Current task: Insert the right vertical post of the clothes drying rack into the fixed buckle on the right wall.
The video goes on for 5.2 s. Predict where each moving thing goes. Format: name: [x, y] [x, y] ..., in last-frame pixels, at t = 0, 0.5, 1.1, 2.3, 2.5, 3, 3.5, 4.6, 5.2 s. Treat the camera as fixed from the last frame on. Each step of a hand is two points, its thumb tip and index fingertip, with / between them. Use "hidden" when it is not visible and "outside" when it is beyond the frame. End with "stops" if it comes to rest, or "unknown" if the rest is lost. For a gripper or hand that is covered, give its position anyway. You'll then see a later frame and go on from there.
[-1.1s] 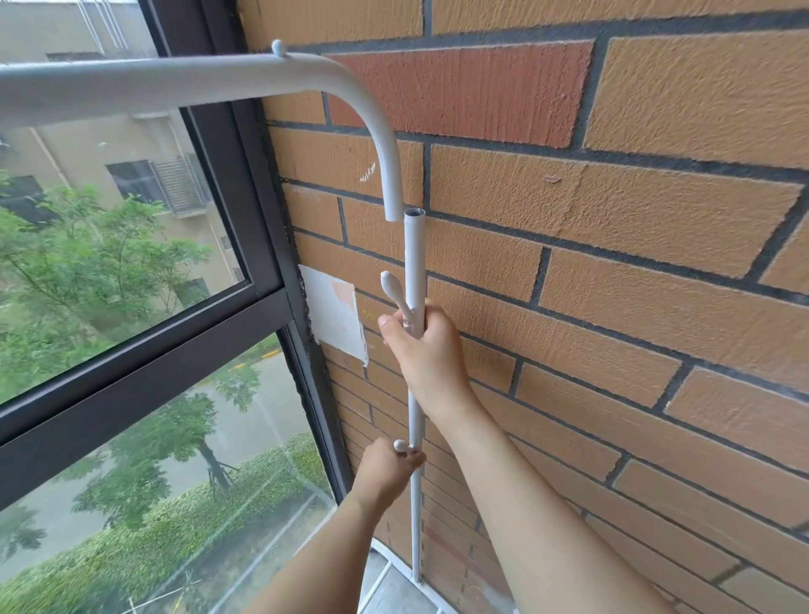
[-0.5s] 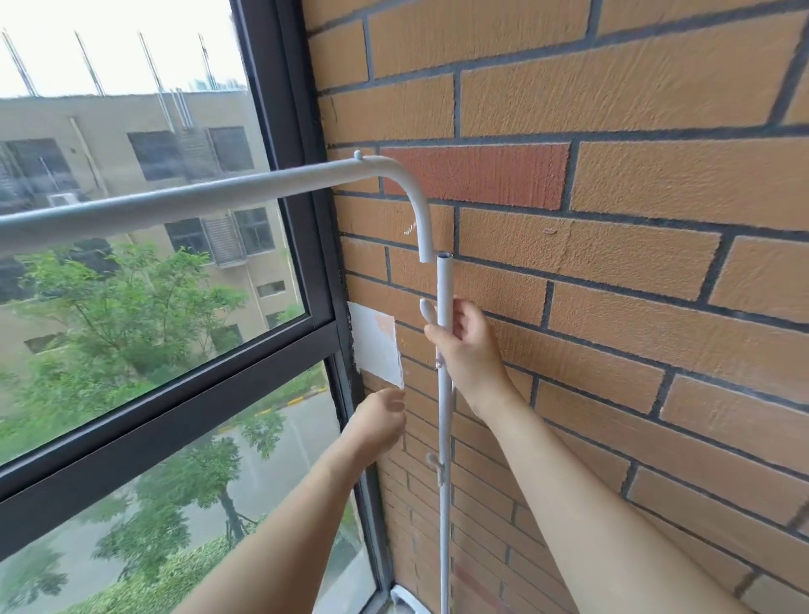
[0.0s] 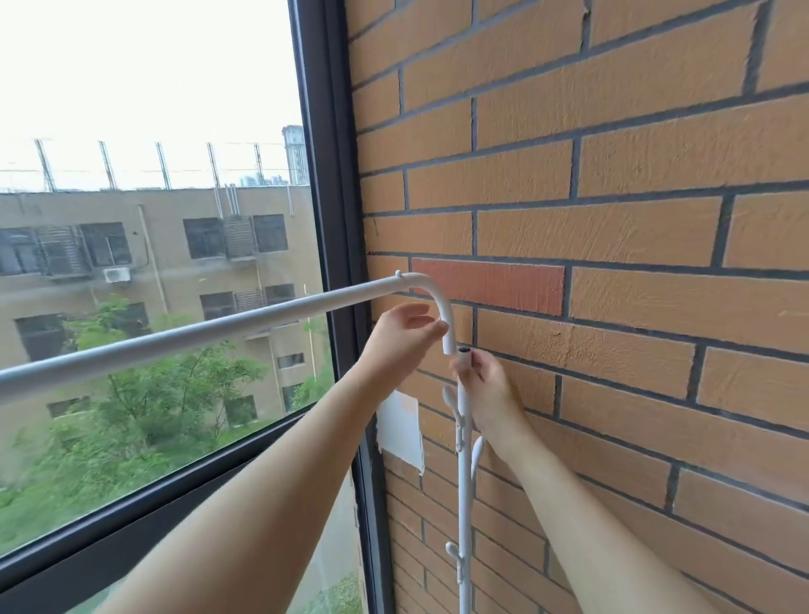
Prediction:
left hand: [444, 325]/[432, 312] [453, 296]/[457, 300] [464, 283]/[465, 297] [451, 283]/[455, 289] [456, 284]/[458, 287] [462, 292]/[462, 301] [441, 266]/[452, 278] [432, 285]/[442, 292] [438, 286]/[445, 297]
right hand: [457, 352]/[449, 365] [456, 388]/[466, 414] [457, 388]/[460, 415] [459, 390]/[460, 417] [459, 390]/[461, 416] [458, 390]/[460, 413] [459, 336]/[456, 338] [449, 374]/[457, 378] [450, 379]/[459, 394]

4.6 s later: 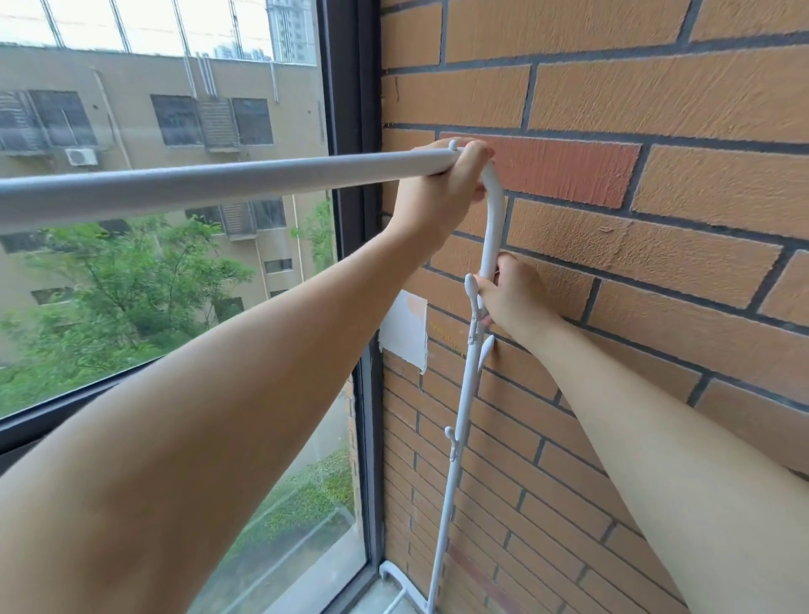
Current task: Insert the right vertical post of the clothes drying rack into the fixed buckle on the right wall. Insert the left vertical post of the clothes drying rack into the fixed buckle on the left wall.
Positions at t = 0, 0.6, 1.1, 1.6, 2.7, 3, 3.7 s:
left hand: [477, 157]/[487, 169] [485, 159]/[489, 175] [296, 310]/[301, 304] outside unknown
right hand: [474, 273]/[481, 278] [474, 277]/[481, 294] [408, 346]/[420, 316] outside unknown

